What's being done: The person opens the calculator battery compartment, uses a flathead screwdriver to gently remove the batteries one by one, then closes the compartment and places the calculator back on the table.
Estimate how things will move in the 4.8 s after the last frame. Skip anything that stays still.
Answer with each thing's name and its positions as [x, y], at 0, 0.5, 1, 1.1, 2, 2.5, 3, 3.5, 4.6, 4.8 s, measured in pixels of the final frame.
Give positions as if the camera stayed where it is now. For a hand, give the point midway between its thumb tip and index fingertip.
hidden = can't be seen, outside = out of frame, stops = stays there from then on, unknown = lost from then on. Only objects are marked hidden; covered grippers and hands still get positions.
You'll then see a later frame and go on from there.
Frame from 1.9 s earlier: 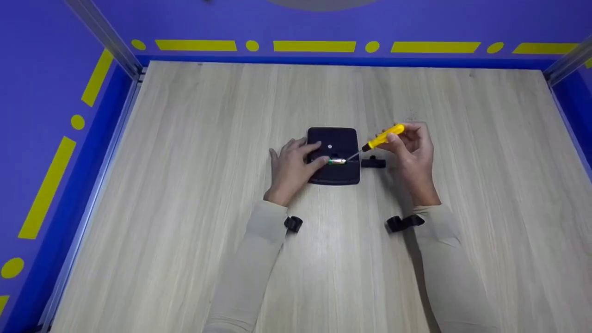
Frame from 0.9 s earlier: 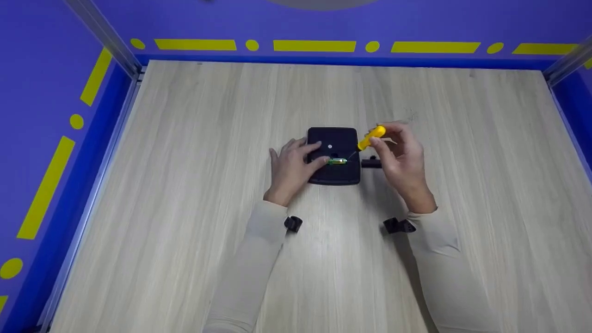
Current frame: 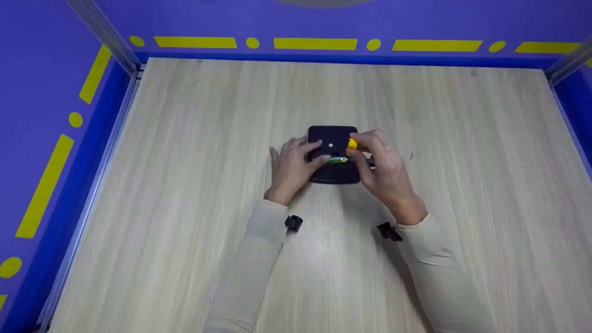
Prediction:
yellow flathead screwdriver: [352, 146] [351, 146] [351, 145] [352, 145] [355, 144] [364, 140] [375, 137] [377, 137] [353, 145] [353, 146]
right hand: [353, 148] [352, 149] [351, 148] [353, 147] [356, 146] [370, 138] [389, 130] [393, 129] [354, 147] [354, 147]

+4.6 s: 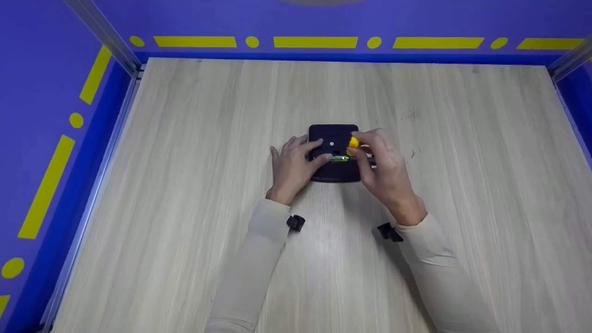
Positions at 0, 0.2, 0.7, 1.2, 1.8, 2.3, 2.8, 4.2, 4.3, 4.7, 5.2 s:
yellow flathead screwdriver: [353, 144] [352, 144] [353, 145] [359, 142] [375, 138] [380, 137] [381, 136] [416, 125] [415, 126] [419, 128] [422, 139]
right hand: [354, 146] [355, 146] [355, 146] [366, 140] [391, 130] [397, 127] [398, 127] [428, 123] [428, 123] [431, 125] [431, 144]

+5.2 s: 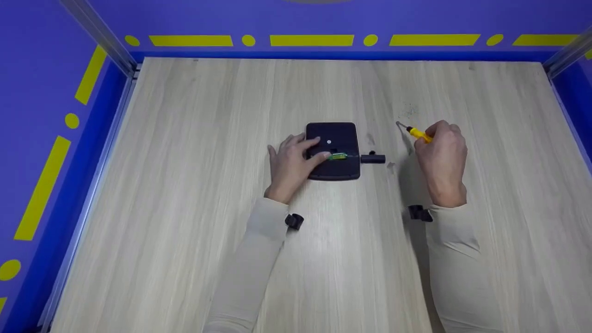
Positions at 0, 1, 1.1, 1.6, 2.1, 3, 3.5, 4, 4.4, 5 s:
yellow flathead screwdriver: [418, 134] [406, 148] stops
green battery: [338, 156] [338, 156] [338, 156] [338, 156] [338, 156] [333, 156] [333, 157] [334, 156] [339, 151] [355, 141]
right hand: [429, 141] [416, 170] [416, 170] [411, 161] [371, 146] [340, 161] [339, 161] [340, 158] [346, 153] [361, 145]

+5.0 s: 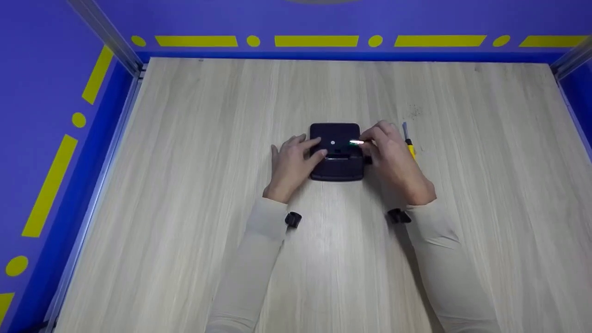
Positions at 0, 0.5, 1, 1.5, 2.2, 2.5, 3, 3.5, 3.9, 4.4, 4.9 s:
green battery: [359, 142] [369, 140] [373, 140] stops
black battery cover: [368, 160] [368, 160] [368, 160] [368, 160] [368, 160] [368, 160] [368, 160] [368, 160] [374, 160] [378, 157] [374, 147]
right hand: [365, 146] [374, 144] [379, 144] [381, 144] [377, 143] [375, 144] [381, 141] [377, 157] [377, 161] [381, 154] [380, 143]

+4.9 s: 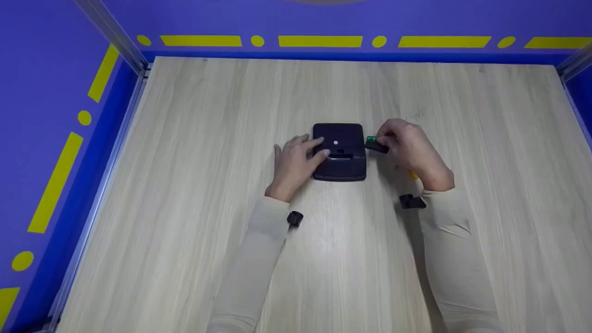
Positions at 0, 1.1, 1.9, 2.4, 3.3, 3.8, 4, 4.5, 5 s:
black battery cover: [376, 147] [341, 155] stops
right hand: [383, 144] [348, 151] [345, 152] [345, 150] [344, 152] [346, 150] [346, 150] [346, 150] [363, 142]

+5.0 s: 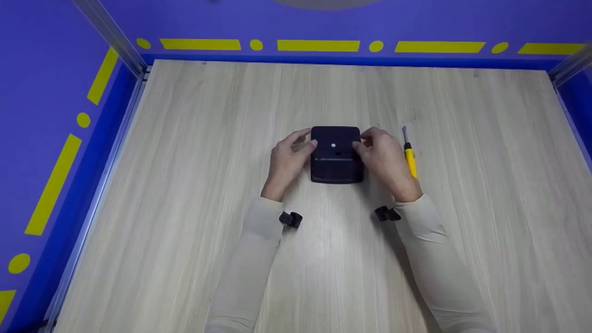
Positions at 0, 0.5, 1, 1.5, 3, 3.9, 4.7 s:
black calculator: [337, 154] [337, 155] [336, 155] [337, 152] [339, 138] stops
left hand: [316, 139] [315, 143] [315, 151] [317, 153] [317, 138] [315, 132] [312, 131]
right hand: [361, 145] [360, 148] [364, 149] [367, 151] [367, 138] [368, 131] [367, 128]

